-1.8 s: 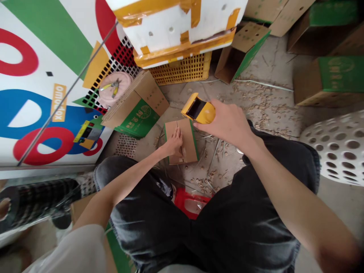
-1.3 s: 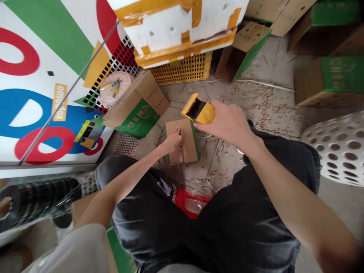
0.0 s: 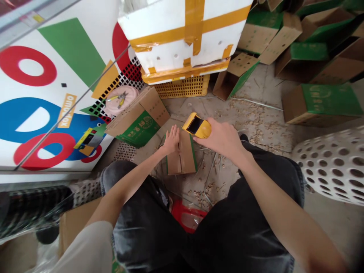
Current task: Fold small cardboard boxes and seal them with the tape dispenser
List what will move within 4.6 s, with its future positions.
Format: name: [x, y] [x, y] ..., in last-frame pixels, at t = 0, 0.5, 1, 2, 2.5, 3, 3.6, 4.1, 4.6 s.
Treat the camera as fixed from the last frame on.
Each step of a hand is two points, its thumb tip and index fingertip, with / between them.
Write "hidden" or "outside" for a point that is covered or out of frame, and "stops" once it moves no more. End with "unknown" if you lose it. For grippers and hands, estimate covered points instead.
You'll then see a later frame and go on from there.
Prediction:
small brown and green cardboard box: [181, 153] [182, 166] [184, 172] [182, 174] [183, 175] [182, 173] stops
yellow tape dispenser: [197, 127] [200, 125] [197, 129] [196, 131] [195, 132] stops
left hand: [179, 154]/[181, 130] [181, 153]/[179, 148] [182, 162]/[180, 162] [179, 179]/[185, 154] [182, 182]/[188, 157] [184, 172]/[185, 164] [183, 168]/[184, 164] [186, 165]/[181, 165] [183, 165]/[184, 164]

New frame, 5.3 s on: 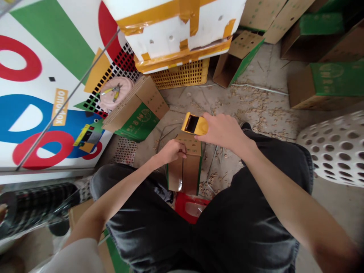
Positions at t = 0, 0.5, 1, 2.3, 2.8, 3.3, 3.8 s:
yellow tape dispenser: [196, 124] [195, 125] [195, 126] [195, 127] [195, 128] [194, 131] [194, 132]
left hand: [187, 156]/[185, 157] [186, 155]/[185, 156] [184, 157]/[186, 157] [182, 170]/[185, 149] [178, 180]/[186, 150] [179, 183]/[191, 154] [178, 185]/[189, 154]

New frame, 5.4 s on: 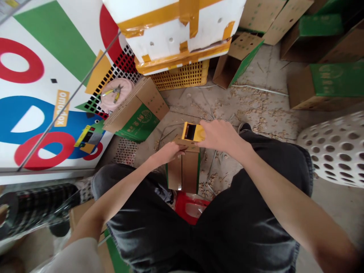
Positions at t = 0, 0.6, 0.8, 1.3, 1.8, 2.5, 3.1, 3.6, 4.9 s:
small brown and green cardboard box: [184, 165] [185, 164] [185, 163] [185, 157] [185, 158] [185, 156] [186, 153] [188, 147] [187, 145]
left hand: [184, 153]/[190, 150] [184, 149]/[191, 143] [185, 148]/[191, 143] [191, 148]/[188, 132] [192, 150]/[189, 133] [190, 148]/[189, 134] [189, 148]/[190, 135] [188, 151]/[189, 143] [183, 145]/[183, 146]

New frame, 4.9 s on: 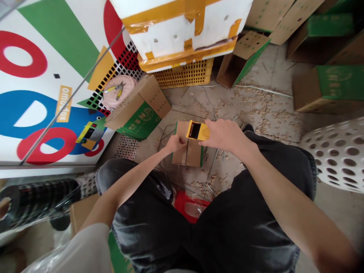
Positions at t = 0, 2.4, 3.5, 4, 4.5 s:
yellow tape dispenser: [198, 131] [203, 132] stops
right hand: [201, 141]/[208, 128] [208, 142]/[213, 129] stops

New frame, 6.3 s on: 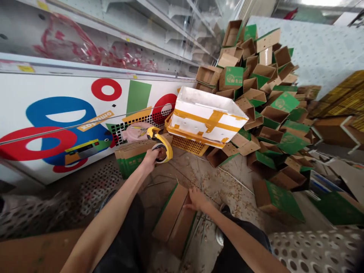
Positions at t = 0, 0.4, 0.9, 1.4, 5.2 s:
small brown and green cardboard box: [175, 218] [172, 231] [166, 236] [167, 241] [166, 237]
yellow tape dispenser: [161, 146] [165, 148] [167, 151] [167, 153] hidden
left hand: [164, 149]/[161, 150] [166, 153]/[165, 154] [169, 155]/[166, 157] [168, 157]/[166, 158] unknown
right hand: [183, 207]/[188, 192] [183, 203]/[186, 203] [166, 238]/[171, 211] [169, 229]/[174, 214] [166, 224]/[169, 208]

